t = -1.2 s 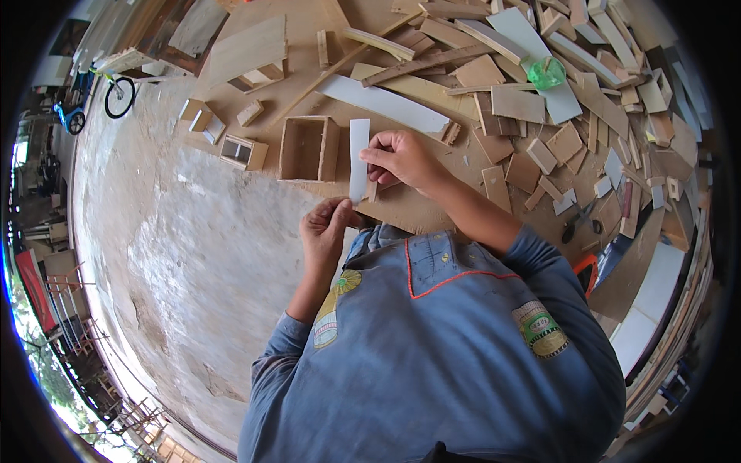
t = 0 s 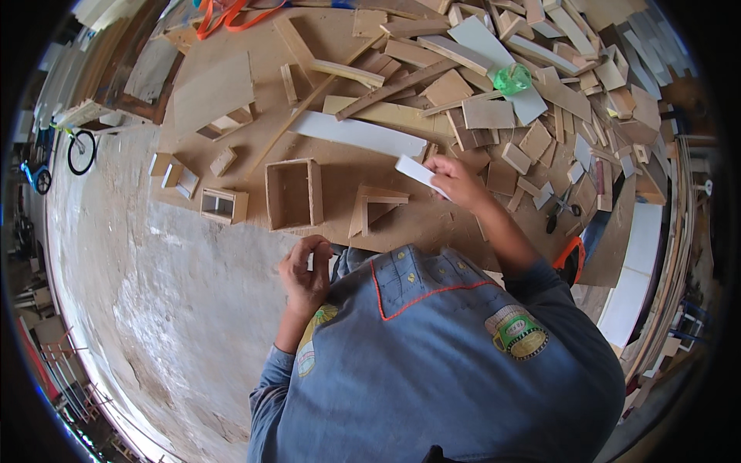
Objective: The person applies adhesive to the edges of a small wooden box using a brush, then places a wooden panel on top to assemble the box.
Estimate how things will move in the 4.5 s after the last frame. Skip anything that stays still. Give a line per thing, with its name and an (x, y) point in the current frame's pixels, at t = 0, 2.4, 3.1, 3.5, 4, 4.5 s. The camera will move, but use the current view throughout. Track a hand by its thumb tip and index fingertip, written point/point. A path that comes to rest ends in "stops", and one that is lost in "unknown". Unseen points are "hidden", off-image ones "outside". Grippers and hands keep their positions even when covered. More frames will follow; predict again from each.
white rectangular strip: (421, 175) (554, 229) hidden hidden hidden hidden
small light wooden panel: (528, 186) (408, 207) (301, 142) (301, 148) stops
left hand: (325, 244)/(325, 243) (404, 228)/(419, 228) (314, 263)/(319, 256) (297, 271)/(299, 262) stops
right hand: (428, 178)/(422, 175) (412, 192)/(407, 195) (298, 142)/(296, 136) (297, 149)/(293, 142) stops

